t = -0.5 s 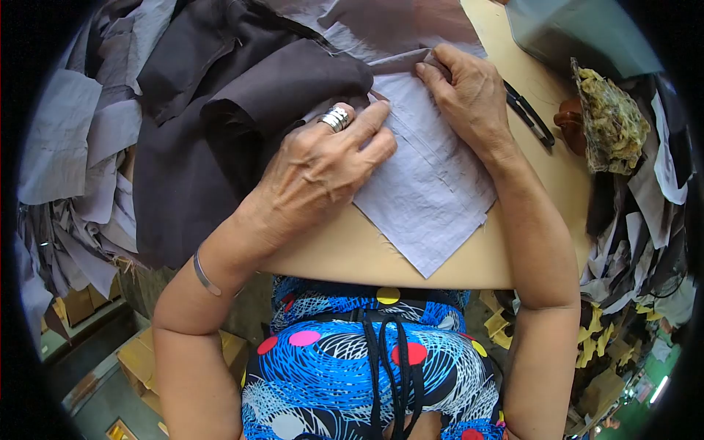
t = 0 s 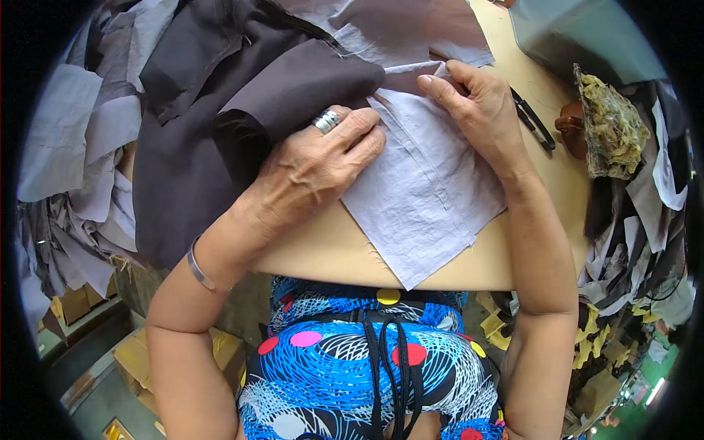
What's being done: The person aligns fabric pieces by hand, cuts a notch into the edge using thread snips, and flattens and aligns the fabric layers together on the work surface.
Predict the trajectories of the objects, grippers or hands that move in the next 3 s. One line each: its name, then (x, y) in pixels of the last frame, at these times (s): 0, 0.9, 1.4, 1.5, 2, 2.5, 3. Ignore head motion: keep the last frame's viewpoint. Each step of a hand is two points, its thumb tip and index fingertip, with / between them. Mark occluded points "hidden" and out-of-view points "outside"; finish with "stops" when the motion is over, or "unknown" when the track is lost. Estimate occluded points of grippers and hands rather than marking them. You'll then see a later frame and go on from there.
light lavender fabric piece: (418, 170) (421, 174) (427, 174) (427, 174) (428, 177) (435, 176) (407, 165)
dark charcoal fabric piece: (223, 119) (223, 119) (223, 119) (223, 119) (223, 119) (223, 119) (200, 106)
left hand: (352, 151)/(382, 131) (351, 151)/(387, 134) (368, 155)/(408, 140) (367, 149)/(408, 133) (370, 151)/(394, 136) (377, 165)/(403, 150) (379, 48)/(378, 32)
right hand: (420, 82)/(436, 87) (414, 77)/(426, 75) (415, 78)/(426, 73) (415, 77)/(425, 75) (414, 147)/(411, 85) (476, 231)/(483, 191) (417, 145)/(404, 129)

